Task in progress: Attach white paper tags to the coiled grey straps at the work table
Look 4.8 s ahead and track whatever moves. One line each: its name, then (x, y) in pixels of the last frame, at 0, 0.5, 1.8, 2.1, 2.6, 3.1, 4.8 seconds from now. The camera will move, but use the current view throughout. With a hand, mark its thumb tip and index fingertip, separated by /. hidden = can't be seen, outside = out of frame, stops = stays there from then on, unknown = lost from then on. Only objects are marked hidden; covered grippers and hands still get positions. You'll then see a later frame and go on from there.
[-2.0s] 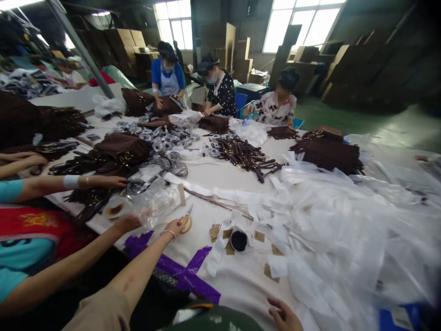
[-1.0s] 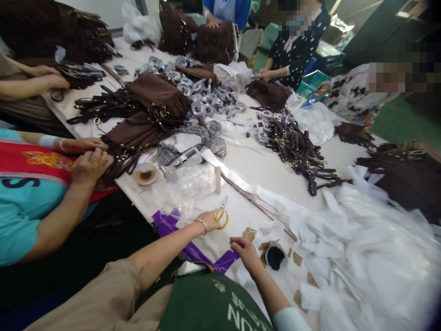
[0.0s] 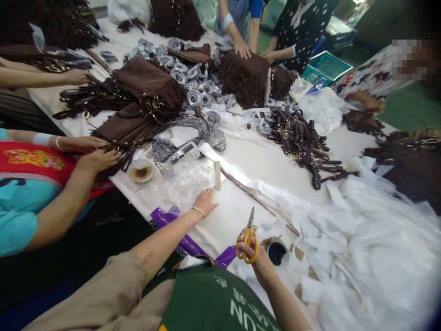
yellow-handled scissors: (249, 237) (289, 242) outside outside (306, 324) (285, 306) (278, 299)
left hand: (217, 206)/(216, 194) (241, 219)/(245, 209) (237, 240)/(238, 240) (217, 226)/(217, 228) (241, 223)/(239, 223) (248, 230)/(246, 228) (216, 228)/(215, 209)
right hand: (240, 243)/(239, 239) (277, 237)/(275, 232) (299, 330)/(293, 317) outside/(294, 324) (291, 319)/(288, 315) (279, 311)/(278, 307) (274, 312)/(276, 306)

